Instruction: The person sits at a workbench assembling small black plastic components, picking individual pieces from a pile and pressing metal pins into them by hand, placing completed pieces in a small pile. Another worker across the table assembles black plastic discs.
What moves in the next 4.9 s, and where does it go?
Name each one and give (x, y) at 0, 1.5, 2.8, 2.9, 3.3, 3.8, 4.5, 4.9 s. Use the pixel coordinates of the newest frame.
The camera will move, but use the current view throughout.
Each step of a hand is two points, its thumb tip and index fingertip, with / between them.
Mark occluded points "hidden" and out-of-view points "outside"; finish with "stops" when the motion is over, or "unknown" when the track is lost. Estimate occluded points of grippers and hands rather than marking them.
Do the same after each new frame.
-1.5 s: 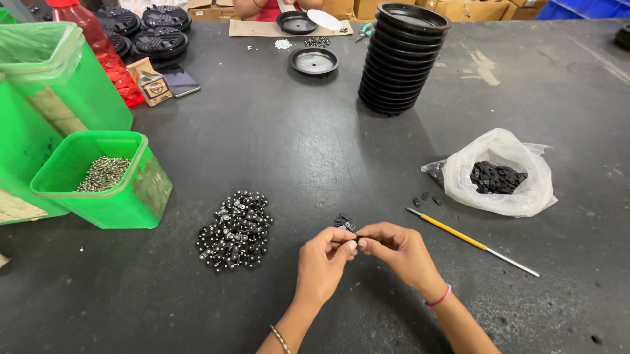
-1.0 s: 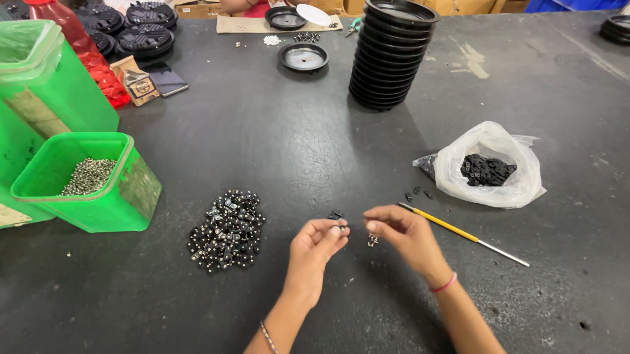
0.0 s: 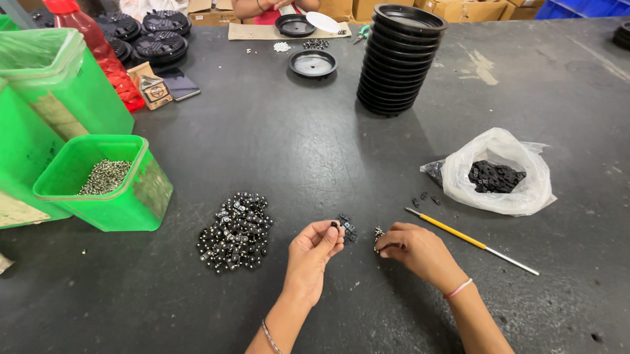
small black plastic piece: (335, 225) (408, 279) hidden hidden hidden hidden hidden hidden
small black plastic piece: hidden hidden hidden hidden hidden hidden (286, 120) (244, 106)
left hand: (342, 225)/(345, 222) (414, 279)/(412, 271) (273, 193)/(271, 188) (251, 198)/(249, 189) (316, 200)/(338, 172) (299, 168)/(298, 165) (283, 126)/(286, 121) (235, 107)/(236, 109)
right hand: (384, 253)/(380, 246) (420, 283)/(419, 276) (388, 203)/(384, 181) (396, 192)/(390, 179) (390, 180)/(384, 171) (376, 166)/(374, 160) (328, 120)/(326, 114) (255, 104)/(254, 98)

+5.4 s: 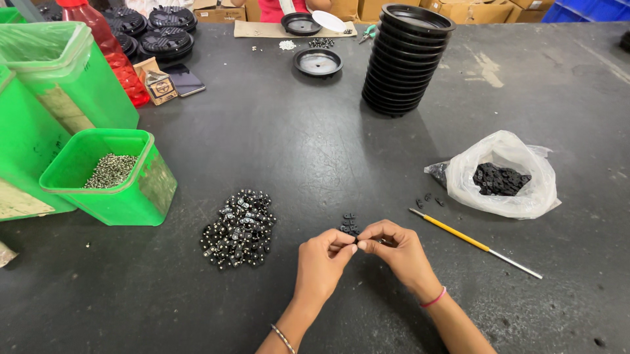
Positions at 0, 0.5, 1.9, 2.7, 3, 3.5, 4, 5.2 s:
small black plastic piece: (355, 241) (372, 279) (354, 260) (391, 271) (398, 282) (399, 286) hidden hidden
left hand: (354, 251)/(351, 246) (365, 281)/(363, 273) (354, 266)/(355, 261) (389, 275)/(386, 272) (395, 285)/(392, 283) (385, 287)/(382, 283) (330, 263)/(343, 247) (345, 255)/(348, 249)
right hand: (364, 246)/(362, 240) (380, 279)/(375, 270) (379, 266)/(373, 256) (399, 275)/(400, 270) (405, 285)/(402, 275) (402, 286)/(397, 275) (438, 257)/(431, 245) (410, 277)/(405, 271)

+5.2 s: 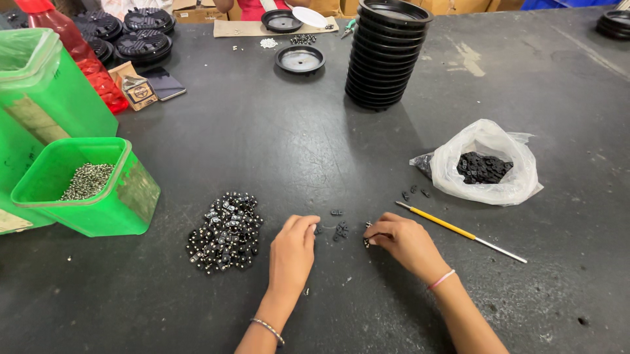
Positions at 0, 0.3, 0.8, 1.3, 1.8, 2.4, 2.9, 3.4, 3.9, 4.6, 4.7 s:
small black plastic piece: (318, 230) (324, 221) (356, 217) (372, 219) (354, 222) (332, 225) (352, 216) (364, 226) (383, 232) hidden hidden
left hand: (305, 222)/(309, 217) (321, 222)/(325, 214) (348, 216)/(348, 209) (363, 221)/(361, 208) (353, 227)/(350, 222) (330, 224)/(334, 220) (351, 221)/(352, 219) (362, 230)/(361, 224) (381, 240)/(379, 237) (315, 225)/(314, 220) (291, 227)/(290, 220)
right hand: (372, 241)/(368, 235) (355, 224)/(354, 219) (364, 222)/(364, 215) (380, 223)/(374, 217) (362, 225)/(356, 221) (368, 243)/(362, 238) (382, 224)/(381, 220) (382, 228)/(378, 223) (391, 236)/(389, 231) (398, 235)/(392, 214) (408, 224)/(401, 210)

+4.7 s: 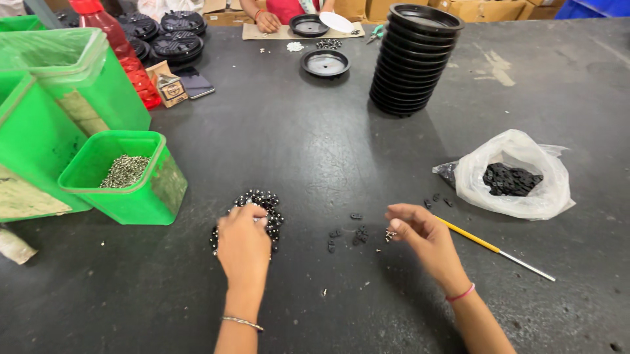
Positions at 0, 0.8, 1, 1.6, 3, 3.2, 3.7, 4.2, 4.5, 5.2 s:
small black plastic piece: (331, 247) (326, 220) (329, 219) (337, 219) (338, 218) (315, 209) (320, 210) (311, 212) (308, 210) (319, 214)
left hand: (277, 219)/(276, 212) (330, 225)/(328, 225) (328, 229)/(332, 222) (336, 225)/(337, 220) (334, 223)/(334, 218) (315, 212)/(317, 210) (313, 217)/(318, 210) (309, 217)/(314, 212) (308, 215)/(313, 211) (318, 219)/(322, 214)
right hand: (395, 224)/(391, 210) (371, 248)/(368, 241) (368, 249)/(368, 243) (357, 225)/(353, 221) (350, 218)/(346, 208) (404, 189)/(384, 174) (361, 218)/(358, 209) (343, 226)/(342, 222) (333, 227)/(336, 222) (348, 235)/(345, 228)

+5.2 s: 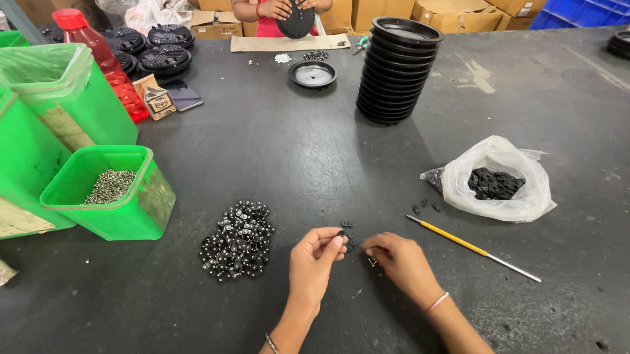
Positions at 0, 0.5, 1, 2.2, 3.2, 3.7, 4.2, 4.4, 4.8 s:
small black plastic piece: (342, 233) (361, 244) (348, 263) (353, 253) hidden hidden hidden hidden hidden
small black plastic piece: hidden hidden hidden hidden (317, 250) (314, 248) (336, 247) (340, 245) (346, 244)
left hand: (340, 238)/(343, 232) (359, 250)/(362, 244) (347, 267)/(349, 260) (351, 261)/(350, 257) (264, 223)/(262, 215) (307, 251)/(316, 247) (328, 247)/(332, 241) (336, 249)/(338, 243) (344, 250)/(345, 250)
right hand: (370, 253)/(366, 246) (396, 263)/(391, 256) (380, 286)/(381, 281) (362, 258)/(362, 250) (394, 221)/(386, 212) (388, 252)/(384, 243) (376, 255)/(374, 252) (367, 245)/(364, 237) (358, 250)/(356, 244)

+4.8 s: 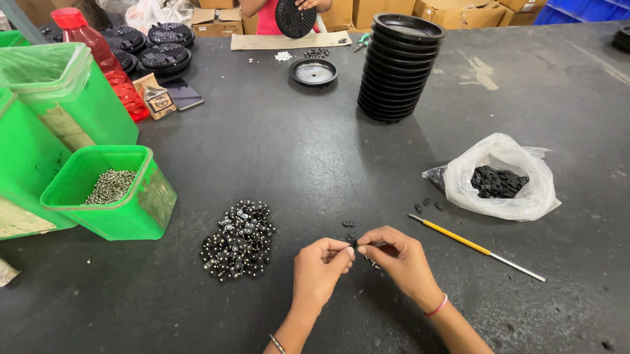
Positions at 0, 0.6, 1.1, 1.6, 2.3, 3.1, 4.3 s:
small black plastic piece: (353, 245) (363, 251) (359, 246) (338, 237) (336, 241) (363, 249) (360, 249)
left hand: (351, 251)/(352, 251) (358, 258)/(357, 250) (352, 248)/(353, 242) (336, 242)/(341, 234) (340, 243)/(344, 240) (362, 254)/(358, 252) (357, 255)/(352, 248)
right hand: (365, 251)/(363, 245) (371, 255)/(366, 247) (374, 257)/(369, 243) (390, 271)/(389, 267) (367, 257)/(366, 251) (371, 255)/(370, 252) (368, 253)/(366, 248)

